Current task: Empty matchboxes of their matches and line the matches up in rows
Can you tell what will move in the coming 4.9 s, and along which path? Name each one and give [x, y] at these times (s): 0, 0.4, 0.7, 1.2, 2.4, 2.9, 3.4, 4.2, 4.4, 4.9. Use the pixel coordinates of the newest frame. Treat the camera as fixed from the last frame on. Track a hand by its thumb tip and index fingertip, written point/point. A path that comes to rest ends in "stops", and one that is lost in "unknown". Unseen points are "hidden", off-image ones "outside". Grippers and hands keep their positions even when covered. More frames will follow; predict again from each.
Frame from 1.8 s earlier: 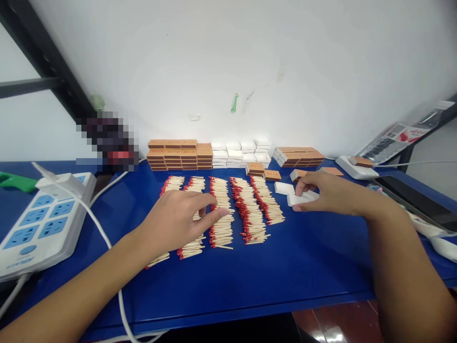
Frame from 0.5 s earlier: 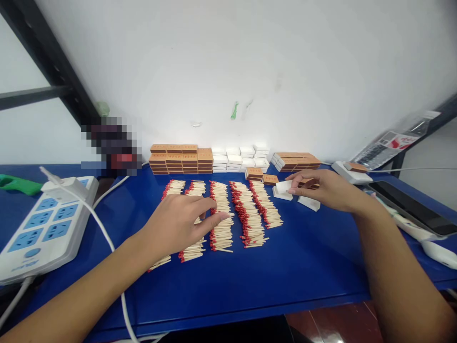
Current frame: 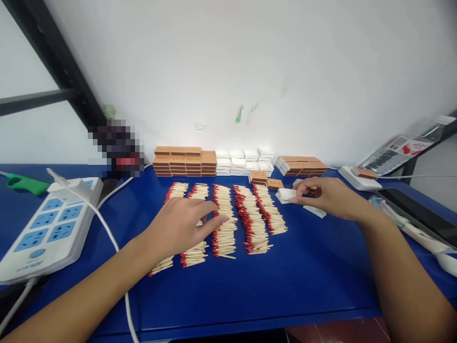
white matchbox tray: [287, 193] [288, 195] [288, 196] [275, 169] [260, 157] [259, 155] stops
white matchbox tray: [283, 200] [283, 200] [287, 202] [274, 173] hidden hidden hidden hidden hidden hidden
right hand: [288, 199]/[299, 202] [288, 204]/[286, 191] [288, 206]/[286, 194] [273, 178]/[274, 168] [255, 163]/[256, 166] [256, 162]/[255, 162] [258, 166]/[258, 162] [257, 164]/[259, 165] stops

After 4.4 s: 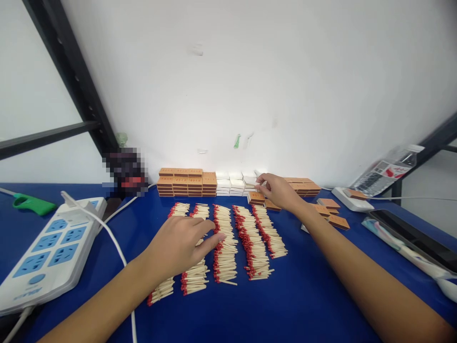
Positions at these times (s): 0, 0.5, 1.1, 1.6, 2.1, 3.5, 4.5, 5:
white matchbox tray: [304, 229] [304, 229] [304, 229] [314, 231] [272, 180] [267, 181] stops
right hand: [256, 186]/[258, 186] [257, 185]/[259, 187] [269, 181]/[271, 184] [310, 235]/[310, 228] [274, 187]/[271, 184] [270, 185]/[268, 188] [268, 191]/[267, 183] [264, 190]/[270, 185]

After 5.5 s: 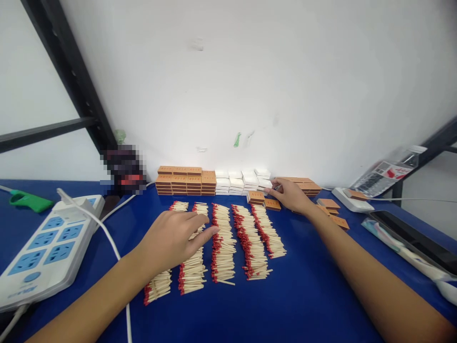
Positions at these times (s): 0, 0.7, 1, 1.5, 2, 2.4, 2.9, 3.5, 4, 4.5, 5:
white matchbox tray: [264, 187] [264, 187] [264, 187] [264, 187] [263, 186] [265, 190] [267, 189] [277, 213] [283, 227] stops
white matchbox tray: [265, 182] [265, 183] [264, 183] [265, 184] [264, 181] [266, 185] [268, 184] [277, 207] [279, 217] stops
right hand: [265, 189]/[270, 189] [268, 188]/[270, 191] [266, 189]/[269, 189] [266, 191]/[268, 185] [266, 187]/[270, 182] [264, 194]/[269, 185] [265, 193]/[273, 192] [279, 201]/[278, 197] [266, 191]/[266, 196] [269, 190]/[267, 193] [282, 219]/[278, 207]

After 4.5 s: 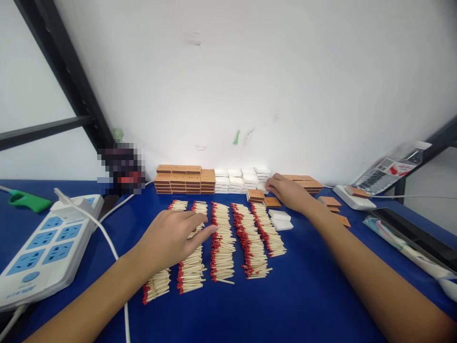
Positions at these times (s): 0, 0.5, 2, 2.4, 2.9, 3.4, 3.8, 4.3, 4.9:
white matchbox tray: [283, 225] [283, 225] [283, 225] [283, 225] [283, 225] [298, 229] [275, 200] [272, 190] [265, 179]
white matchbox tray: [279, 215] [279, 215] [270, 182] [264, 182] stops
right hand: [269, 188]/[267, 191] [282, 217]/[278, 205] [276, 185]/[276, 189] [268, 185]/[266, 189] [279, 215]/[284, 212] [299, 233]/[291, 221] [275, 206]/[273, 194] [281, 193]/[282, 198] [272, 182]/[270, 187]

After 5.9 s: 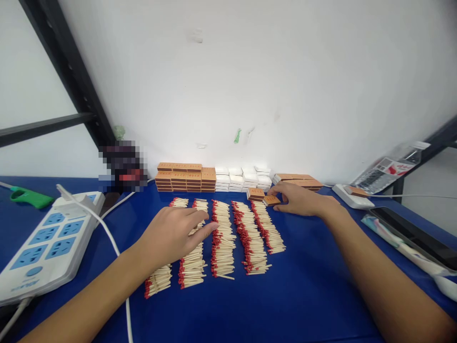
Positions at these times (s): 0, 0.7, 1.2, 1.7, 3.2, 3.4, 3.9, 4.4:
orange matchbox sleeve: [271, 200] [265, 188] [259, 191] [259, 191] [191, 159] [171, 158] [162, 161] [163, 156]
pair of stacked orange matchbox sleeves: [256, 194] [256, 194] [256, 196] [257, 196] [190, 166] [170, 164] [163, 168] [163, 164]
left hand: [215, 225]/[204, 225] [215, 225]/[202, 227] [215, 225]/[203, 227] [215, 224]/[204, 226] [207, 216]/[197, 220] [208, 217]/[197, 223] [153, 176]/[152, 174] [158, 167]/[154, 169]
right hand: [273, 207]/[268, 198] [265, 194]/[263, 186] [255, 198]/[257, 189] [256, 199]/[257, 195] [185, 170]/[189, 164] [168, 168]/[171, 160] [163, 167]/[163, 158] [162, 162]/[163, 158]

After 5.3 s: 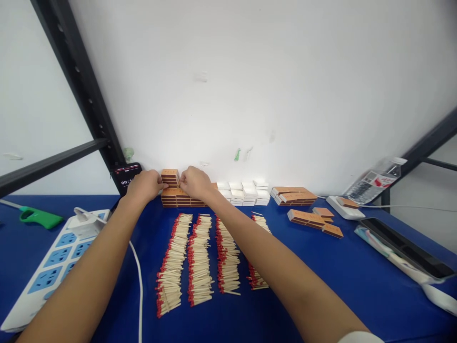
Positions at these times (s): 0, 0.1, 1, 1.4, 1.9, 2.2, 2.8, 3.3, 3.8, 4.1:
left hand: [166, 186]/[161, 187] [167, 185]/[161, 185] [163, 188]/[159, 190] [160, 193]/[161, 191] [158, 187]/[157, 187] [190, 197]/[184, 198] [206, 221]/[200, 225] [203, 220]/[196, 224] [202, 218]/[194, 222] [201, 218]/[193, 221]
right hand: [181, 182]/[183, 185] [181, 182]/[180, 187] [205, 182]/[205, 185] [208, 182]/[208, 184] [224, 177]/[224, 181] [286, 206]/[283, 202] [293, 228]/[291, 223] [268, 212]/[258, 215] [290, 226]/[289, 216] [297, 228]/[300, 223]

